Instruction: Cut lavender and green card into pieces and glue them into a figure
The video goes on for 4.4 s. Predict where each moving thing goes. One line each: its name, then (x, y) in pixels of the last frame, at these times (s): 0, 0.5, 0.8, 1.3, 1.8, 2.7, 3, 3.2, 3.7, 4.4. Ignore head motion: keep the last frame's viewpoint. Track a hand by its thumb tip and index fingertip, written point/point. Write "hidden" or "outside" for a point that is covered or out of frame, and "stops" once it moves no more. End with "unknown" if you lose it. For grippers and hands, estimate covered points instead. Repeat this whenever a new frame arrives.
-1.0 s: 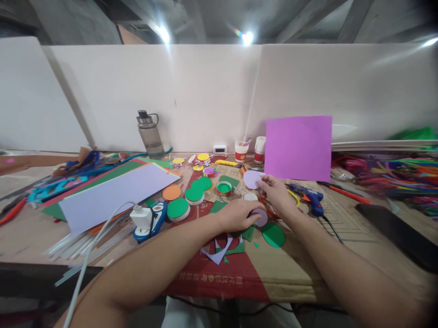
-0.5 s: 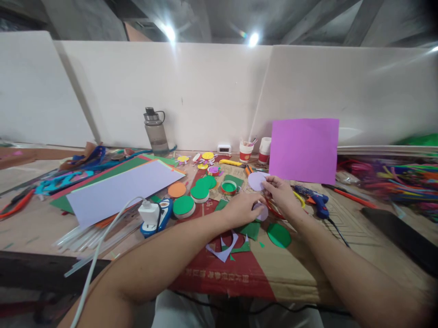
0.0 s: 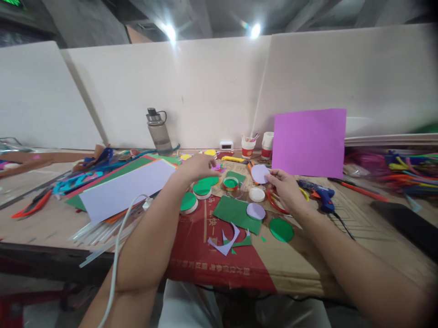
lavender card circle: (259, 174) (258, 175) (263, 175) (256, 180) (258, 178) (255, 180) (250, 177) (250, 177) (257, 181) (244, 169)
white cup base with green card top: (202, 190) (219, 177) (244, 180) (244, 179) (247, 179) (254, 178) (250, 176) (250, 176) (257, 182) (244, 170)
left hand: (221, 177)/(218, 171) (219, 190)/(223, 177) (245, 193)/(254, 170) (252, 190)/(258, 172) unknown

